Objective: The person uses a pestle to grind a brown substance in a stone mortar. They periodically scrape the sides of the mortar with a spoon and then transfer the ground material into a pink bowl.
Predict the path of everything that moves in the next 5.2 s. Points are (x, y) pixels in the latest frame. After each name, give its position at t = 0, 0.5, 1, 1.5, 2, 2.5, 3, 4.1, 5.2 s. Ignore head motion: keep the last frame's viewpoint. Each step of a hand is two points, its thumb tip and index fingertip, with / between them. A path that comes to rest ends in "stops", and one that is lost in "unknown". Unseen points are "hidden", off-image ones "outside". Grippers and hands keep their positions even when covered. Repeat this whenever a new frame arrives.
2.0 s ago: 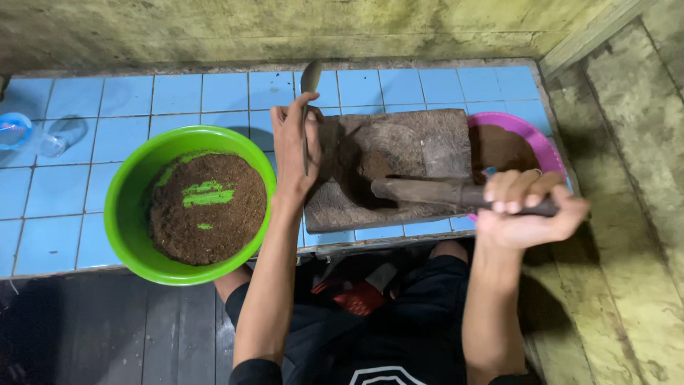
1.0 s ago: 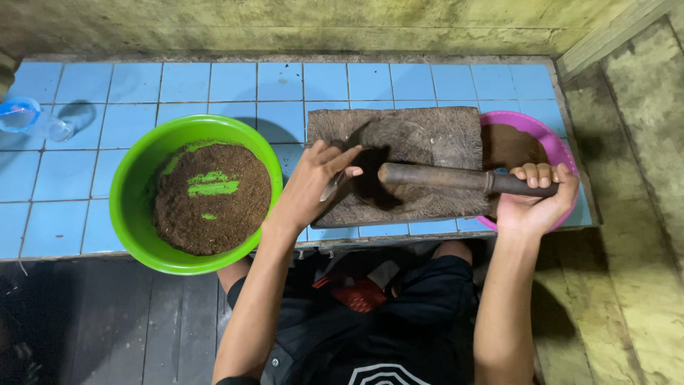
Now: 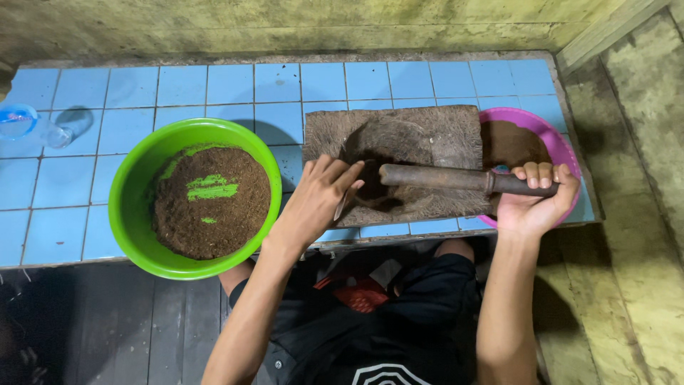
metal spoon: (348, 194) (348, 193) (352, 192) (355, 185) (351, 187) (345, 185) (352, 182) (349, 179) (355, 192)
left hand: (362, 189)/(362, 161) (362, 185)/(362, 164) (367, 188)/(368, 167) (368, 183)/(369, 164) (362, 186)/(365, 173) (358, 182)/(361, 172) (364, 182)/(366, 173) (357, 176)/(364, 173) (367, 194)/(374, 173)

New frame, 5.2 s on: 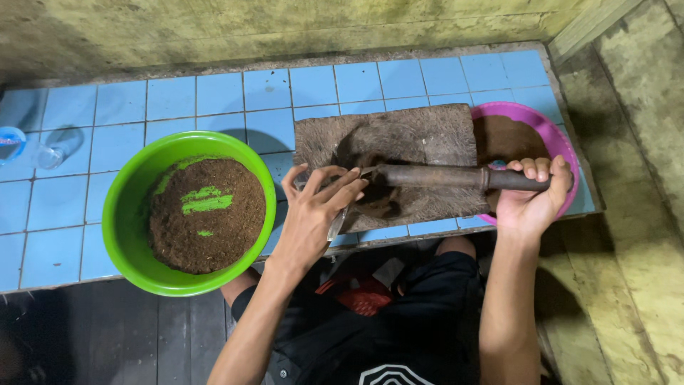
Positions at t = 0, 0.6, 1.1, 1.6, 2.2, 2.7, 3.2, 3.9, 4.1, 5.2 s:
metal spoon: (347, 200) (347, 200) (347, 198) (346, 196) (343, 191) (345, 194) (350, 183) (339, 177) stops
left hand: (360, 201)/(365, 179) (357, 202)/(365, 183) (353, 203)/(360, 187) (357, 204)/(359, 183) (349, 189)/(357, 168) (352, 200)/(362, 184) (353, 187)/(363, 181) (352, 179)/(357, 172) stops
right hand: (559, 161)/(556, 177) (559, 160)/(552, 179) (559, 161)/(552, 179) (557, 159)/(550, 176) (555, 162)/(554, 175) (556, 162)/(554, 175) (558, 160)/(556, 172) (554, 162)/(553, 174) (553, 162)/(549, 173) (482, 195)/(503, 165)

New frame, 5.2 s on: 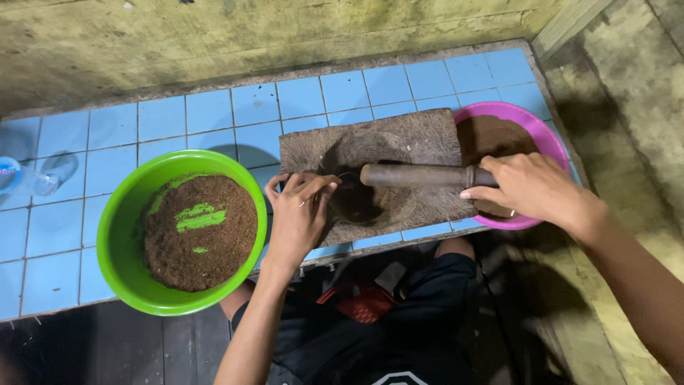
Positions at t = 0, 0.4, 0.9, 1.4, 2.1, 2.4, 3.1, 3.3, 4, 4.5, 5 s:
long dark pestle: (452, 176) (457, 169) (485, 181) (478, 173) hidden hidden hidden hidden (471, 211) stops
metal spoon: (324, 188) (325, 184) (326, 182) (325, 182) (324, 183) (324, 183) (327, 183) (327, 186) (324, 166) (384, 153) (398, 168)
left hand: (332, 187)/(340, 186) (331, 184)/(339, 183) (328, 180)/(334, 180) (330, 179)/(335, 179) (330, 179)/(335, 180) (330, 178)/(335, 180) (329, 181)/(337, 182) (332, 184)/(341, 182) (330, 158)/(343, 162) (384, 165)/(372, 184) (373, 153)/(371, 158)
right hand: (468, 197)/(488, 166) (468, 192)/(496, 188) (472, 206)/(462, 221) (472, 202)/(464, 213) (450, 202)/(445, 225) (443, 198)/(441, 214) (443, 205)/(446, 197) (446, 207)/(451, 201) (480, 165)/(472, 155) (417, 154)/(415, 150) (418, 147)/(413, 176)

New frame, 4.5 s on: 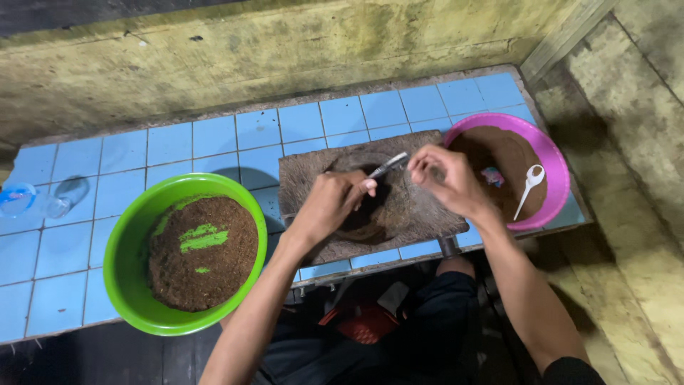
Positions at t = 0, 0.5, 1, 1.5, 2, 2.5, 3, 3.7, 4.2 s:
metal spoon: (376, 173) (391, 187) (440, 188) (441, 146) (427, 124) (431, 126) (442, 147) (419, 95) (448, 134)
rectangular block mortar: (371, 197) (371, 197) (371, 197) (363, 188) (366, 184) (365, 185) (365, 186) (361, 175) (359, 187)
left hand: (376, 184)/(366, 202) (366, 174)/(365, 178) (295, 153)/(299, 161) (279, 171)/(289, 181) (276, 192)/(287, 183) (328, 228)/(271, 212) (307, 217)/(266, 190) (311, 253)/(274, 219) (281, 226)/(260, 207)
right hand: (409, 173)/(407, 170) (409, 167)/(406, 194) (479, 192)/(451, 188) (478, 146)/(450, 142) (463, 118)/(436, 121) (469, 121)/(440, 123) (483, 140)/(453, 143) (453, 95)/(430, 86) (478, 146)/(455, 133)

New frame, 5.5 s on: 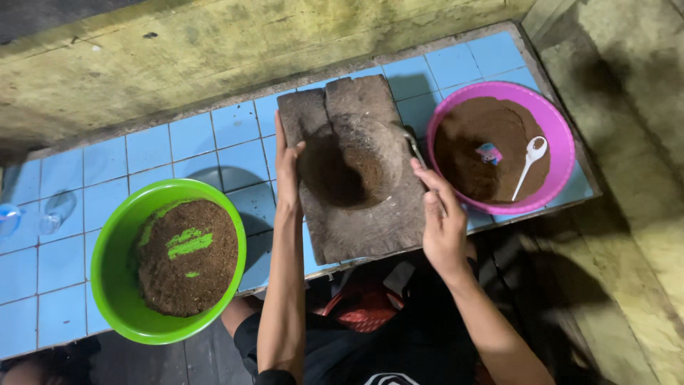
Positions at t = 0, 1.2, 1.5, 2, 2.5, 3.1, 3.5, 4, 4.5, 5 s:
metal spoon: (418, 157) (481, 158) (434, 131) (433, 149) (431, 133) (429, 161) (432, 168) (438, 161) (466, 148) (539, 143)
rectangular block mortar: (352, 169) (410, 157) (412, 154) (411, 151) (407, 152) (405, 151) (406, 151) (406, 151) (407, 151) (411, 148)
left hand: (301, 141)/(274, 109) (397, 153)/(366, 103) (383, 145)/(364, 110) (384, 144)/(364, 110) (383, 145)/(364, 109) (383, 146)/(364, 109) (383, 143)/(364, 108) (383, 143)/(364, 108) (384, 143)/(363, 109) (399, 146)/(367, 110)
right hand: (428, 190)/(415, 170) (508, 171)/(493, 157) (440, 135)/(435, 128) (429, 154)/(421, 149) (442, 134)/(431, 133) (441, 159)/(432, 160) (438, 161)/(430, 162) (453, 151)/(444, 152) (493, 141)/(482, 140) (560, 140)/(552, 136)

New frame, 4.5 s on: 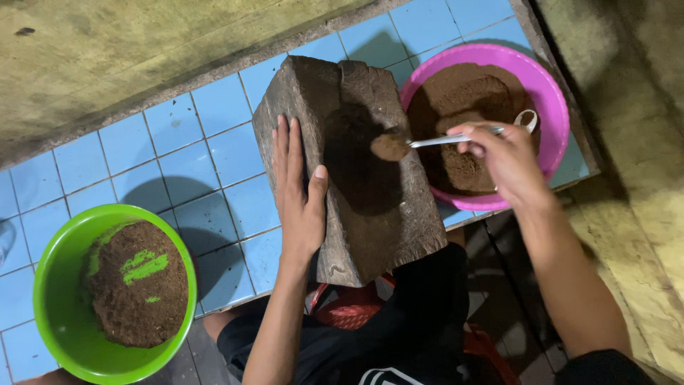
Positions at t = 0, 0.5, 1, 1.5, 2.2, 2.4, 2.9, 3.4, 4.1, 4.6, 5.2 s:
metal spoon: (436, 141) (526, 124) (519, 125) (391, 133) (396, 189) (396, 190) (434, 153) (514, 130) (425, 149) (385, 161) (401, 183)
left hand: (320, 162)/(291, 118) (333, 172)/(295, 121) (332, 173)/(296, 121) (334, 173)/(292, 118) (333, 173)/(292, 120) (333, 173)/(292, 119) (314, 163)/(291, 119) stops
right hand: (467, 131)/(454, 129) (551, 120)/(542, 114) (543, 133)/(534, 125) (411, 140)/(403, 133) (411, 183)/(402, 181) (414, 182)/(402, 179) (469, 148)/(457, 142) (536, 129)/(528, 123) (448, 151)/(437, 143) (399, 162)/(393, 158) (425, 172)/(411, 168)

